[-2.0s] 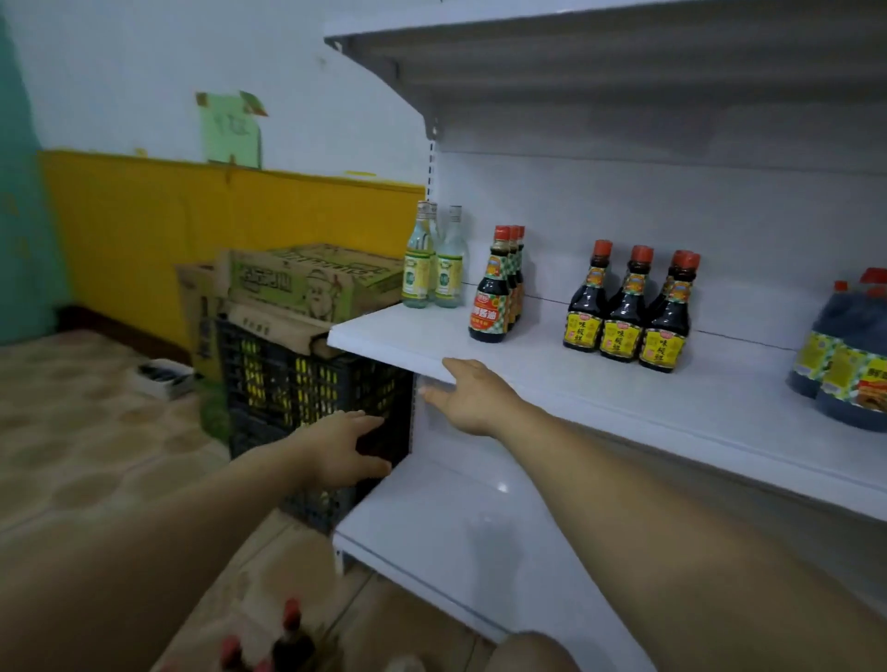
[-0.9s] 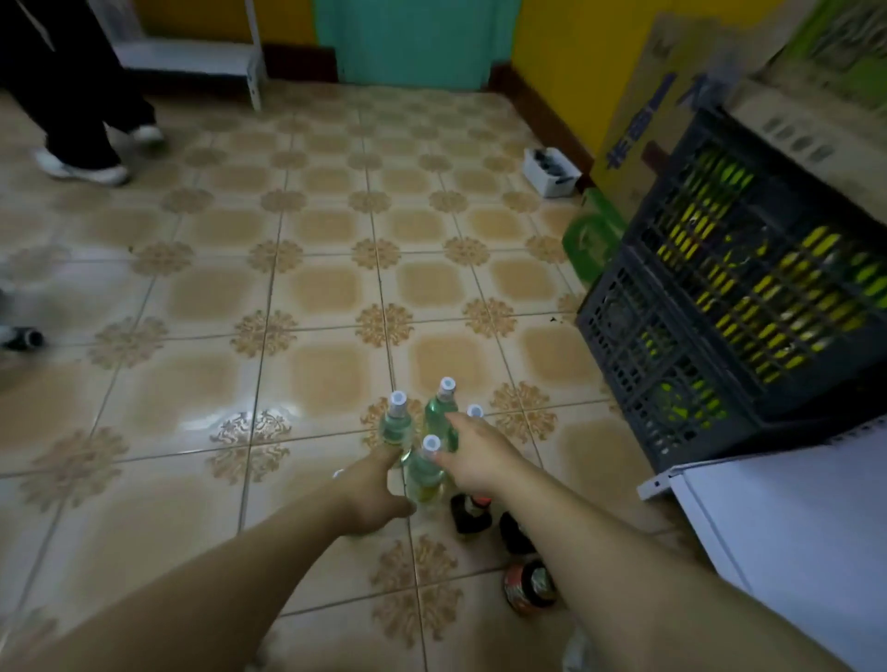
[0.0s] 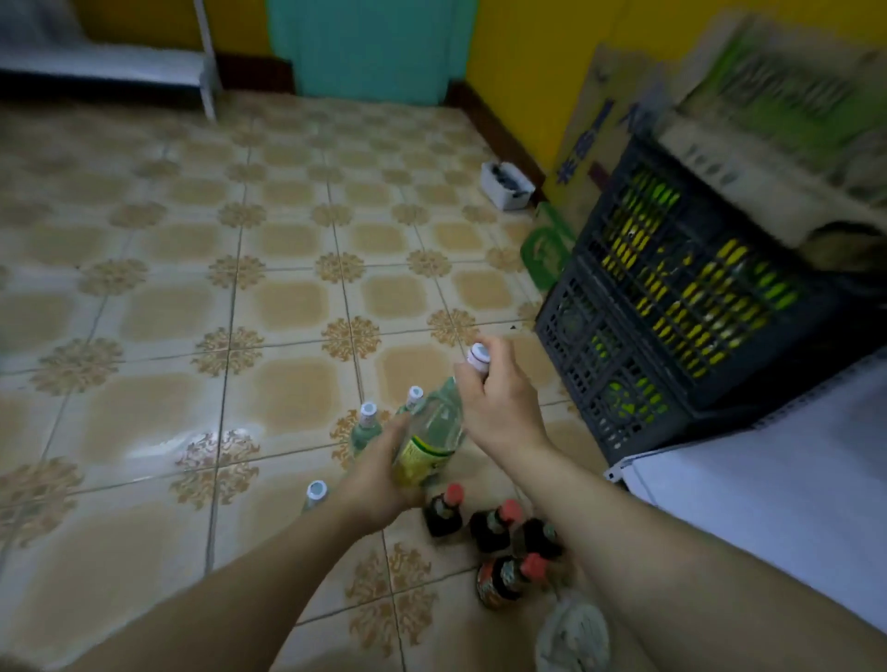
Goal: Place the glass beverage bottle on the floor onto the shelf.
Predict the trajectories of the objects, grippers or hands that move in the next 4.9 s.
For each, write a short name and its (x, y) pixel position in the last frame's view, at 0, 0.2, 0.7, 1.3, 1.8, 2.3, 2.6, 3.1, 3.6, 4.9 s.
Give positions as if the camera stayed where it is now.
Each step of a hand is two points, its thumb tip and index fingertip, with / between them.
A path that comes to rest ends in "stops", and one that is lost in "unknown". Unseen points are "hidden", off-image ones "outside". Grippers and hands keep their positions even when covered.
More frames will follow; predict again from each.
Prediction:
clear glass vinegar bottle: (434, 427) (523, 387) hidden hidden outside outside outside outside outside outside
left hand: (440, 501)/(425, 415) (505, 469)/(484, 362) outside outside outside outside outside outside outside (324, 534)/(303, 447)
right hand: (461, 357)/(468, 342) (564, 239)/(593, 205) unknown

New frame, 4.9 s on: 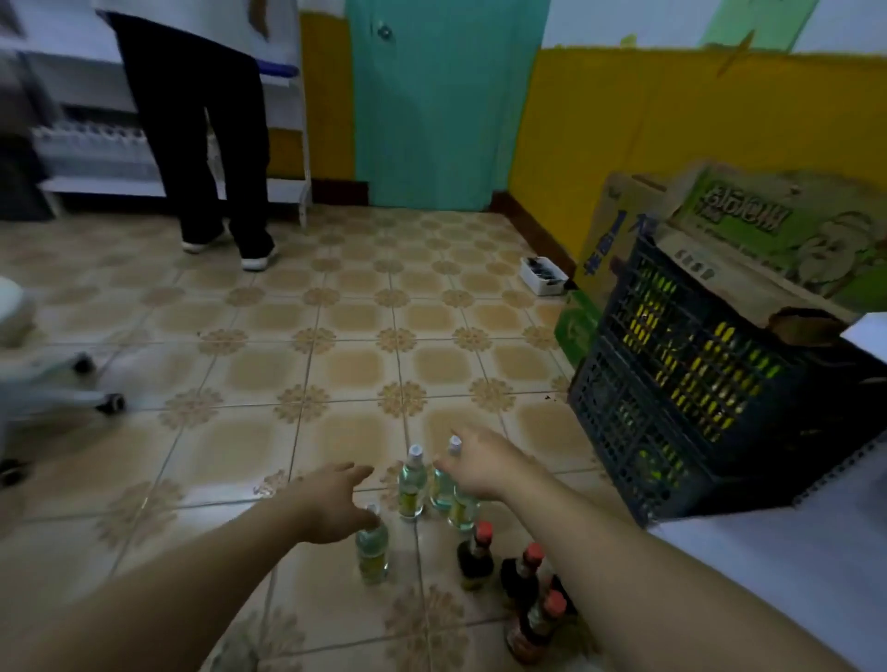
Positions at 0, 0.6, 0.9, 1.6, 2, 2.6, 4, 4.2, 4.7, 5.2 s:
clear glass vinegar bottle: (371, 547) (361, 525) (359, 517) (546, 306) outside outside outside outside outside outside
left hand: (384, 510)/(371, 455) (356, 552)/(350, 521) (356, 550)/(348, 511) (522, 405)/(522, 324) (851, 417)/outside outside outside outside outside (723, 480)/(702, 414)
right hand: (431, 451)/(454, 422) (362, 528)/(369, 502) (369, 494)/(375, 491) (526, 254)/(568, 217) outside outside outside outside outside (784, 386)/(818, 359)

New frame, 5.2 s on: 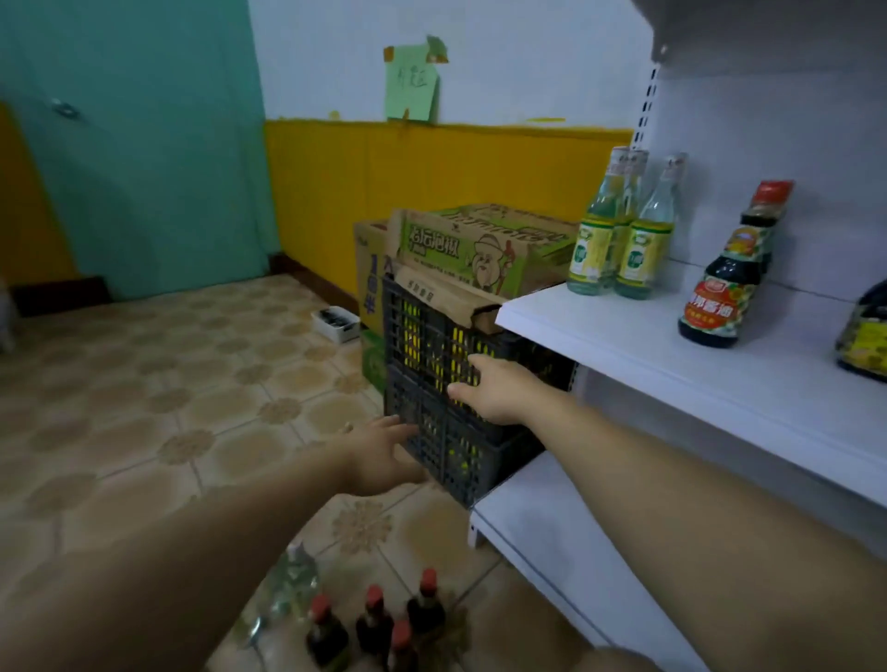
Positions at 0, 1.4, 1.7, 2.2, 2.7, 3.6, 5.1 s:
yellow-label soy sauce bottle: (326, 635) (298, 592) (274, 491) (318, 322) (432, 250) outside outside
left hand: (432, 468)/(418, 419) (291, 634)/(273, 592) (284, 534)/(262, 491) (322, 365)/(291, 320) (418, 300)/(424, 272) outside/(886, 356) (835, 424)/(814, 385)
right hand: (444, 381)/(470, 350) (299, 551)/(303, 551) (281, 426)/(282, 427) (298, 285)/(330, 271) (417, 196)/(441, 192) outside outside

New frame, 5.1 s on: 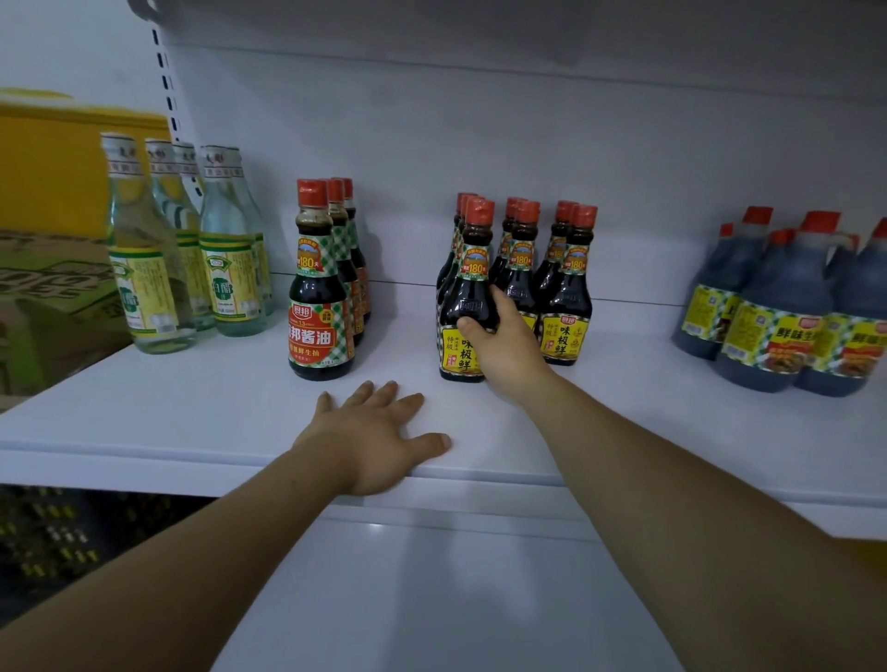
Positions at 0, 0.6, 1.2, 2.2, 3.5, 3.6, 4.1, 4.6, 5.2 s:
clear glass vinegar bottle: outside outside outside outside hidden hidden hidden (121, 325) (218, 295)
left hand: (443, 433)/(424, 387) (347, 425)/(331, 347) outside outside unknown
right hand: (461, 317)/(489, 284) (397, 302)/(453, 231) outside outside unknown

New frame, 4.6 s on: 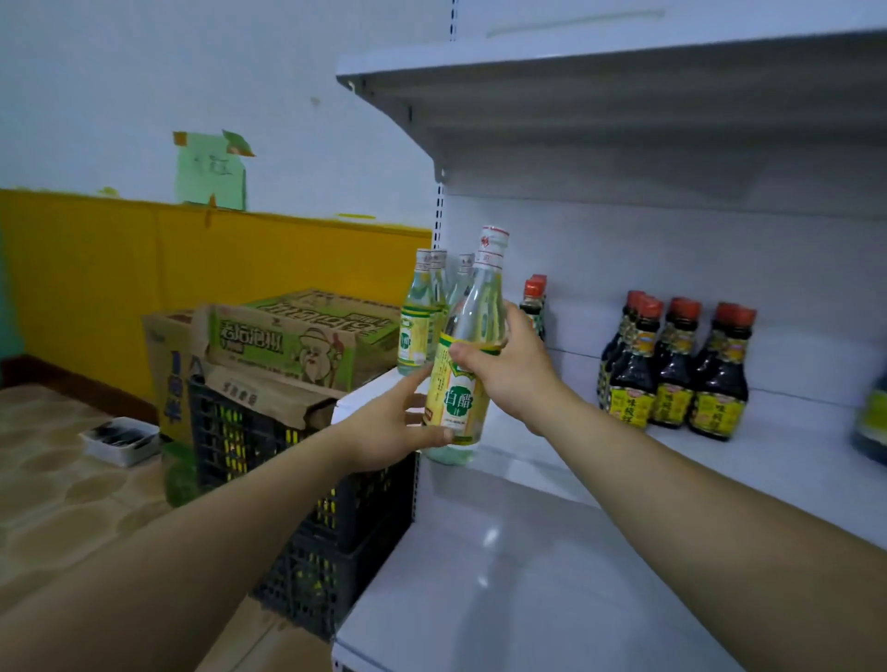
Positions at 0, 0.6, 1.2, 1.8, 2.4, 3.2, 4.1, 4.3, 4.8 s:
clear glass vinegar bottle: (468, 353) (469, 344) (453, 327) stops
left hand: (456, 430)/(439, 366) (428, 401)/(414, 388) (429, 403)/(416, 384) (429, 402)/(417, 383) (394, 416)/(383, 386) outside outside outside outside
right hand: (451, 348)/(474, 309) (454, 338)/(486, 305) (440, 324)/(476, 296) (437, 320)/(473, 295) (414, 347)/(445, 319) (136, 598)/(177, 528) outside outside (134, 664)/(148, 626)

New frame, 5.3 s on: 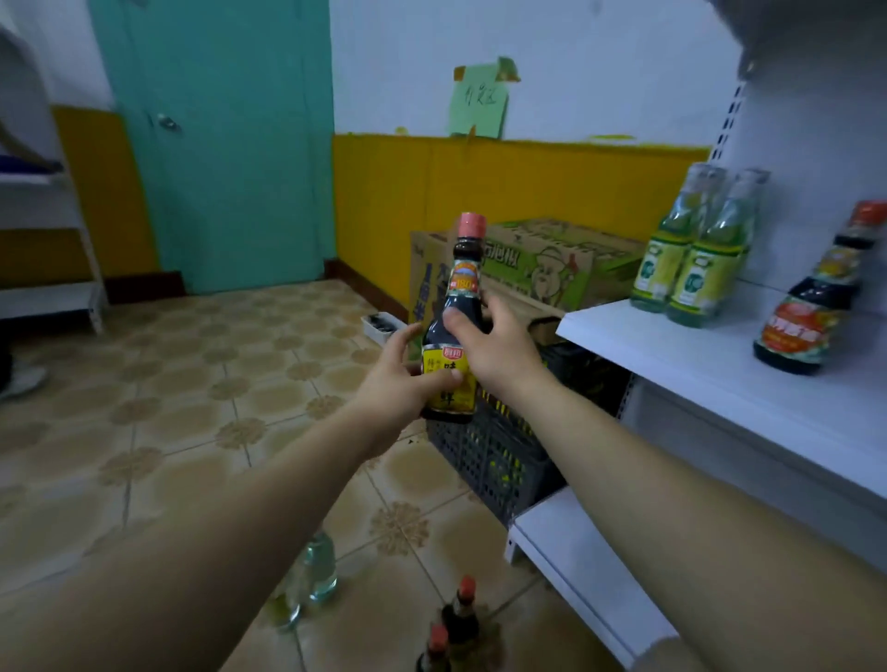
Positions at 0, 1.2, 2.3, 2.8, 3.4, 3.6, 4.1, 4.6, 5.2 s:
yellow-label soy sauce bottle: (455, 333) outside outside outside outside outside hidden hidden hidden
yellow-label soy sauce bottle: (460, 614) (460, 614) (460, 614) (460, 614) (460, 614) (460, 614) (460, 614) (457, 615) (464, 588)
left hand: (459, 380)/(430, 327) outside outside outside (726, 446)/(711, 389) (586, 486)/(567, 429) (433, 578)/(419, 537) (449, 599)/(446, 579) (453, 599)/(452, 555)
right hand: (445, 304)/(458, 290) outside outside outside (780, 328)/(823, 296) (618, 375)/(644, 343) (456, 494)/(475, 467) (459, 586)/(468, 556) (464, 535)/(475, 532)

